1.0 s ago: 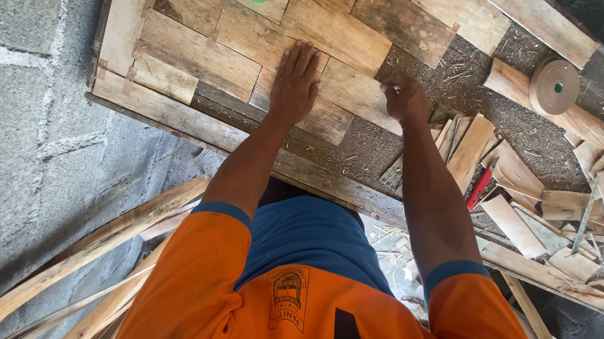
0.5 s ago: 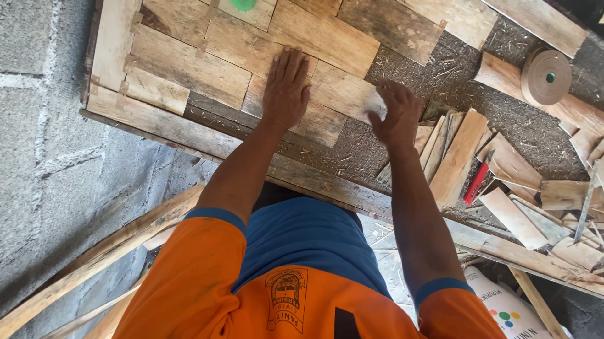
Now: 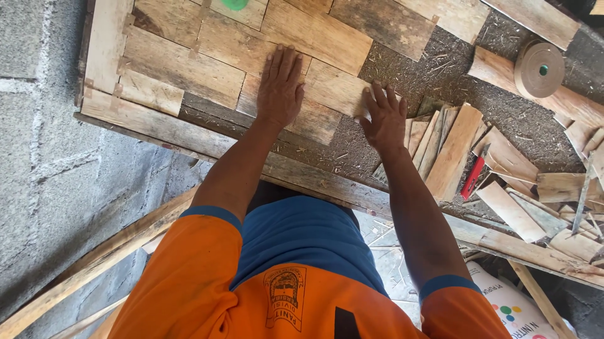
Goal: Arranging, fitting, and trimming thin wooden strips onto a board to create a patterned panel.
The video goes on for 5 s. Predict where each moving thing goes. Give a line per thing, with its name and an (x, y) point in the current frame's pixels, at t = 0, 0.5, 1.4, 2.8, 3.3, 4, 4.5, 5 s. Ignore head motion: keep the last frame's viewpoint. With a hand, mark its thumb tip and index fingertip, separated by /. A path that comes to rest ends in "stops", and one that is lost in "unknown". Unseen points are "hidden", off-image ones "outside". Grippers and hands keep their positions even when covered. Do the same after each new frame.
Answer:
left hand: (303, 83)/(297, 52) (304, 82)/(297, 51) (304, 78)/(297, 51) (309, 223)/(304, 197) (330, 200)/(325, 175) (355, 151)/(337, 132) (361, 154)/(339, 134) (365, 155)/(343, 136)
right hand: (356, 120)/(367, 88) (351, 121)/(356, 94) (389, 165)/(402, 148) (367, 230)/(376, 212) (375, 236)/(394, 225) (574, 64)/(578, 54) outside outside

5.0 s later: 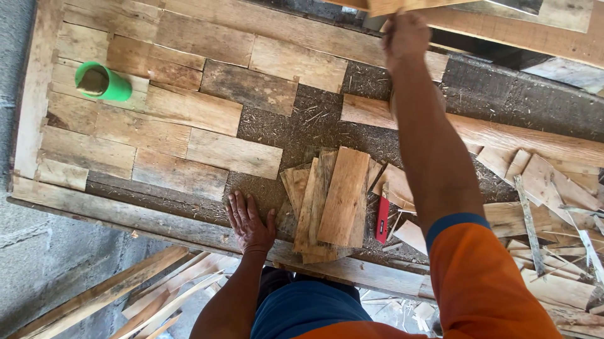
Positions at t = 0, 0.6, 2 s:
wide tan wood veneer sheet: (415, 5) (357, 1) outside
right hand: (400, 9)/(398, 15) (350, 10)/(350, 13) (483, 16)/outside

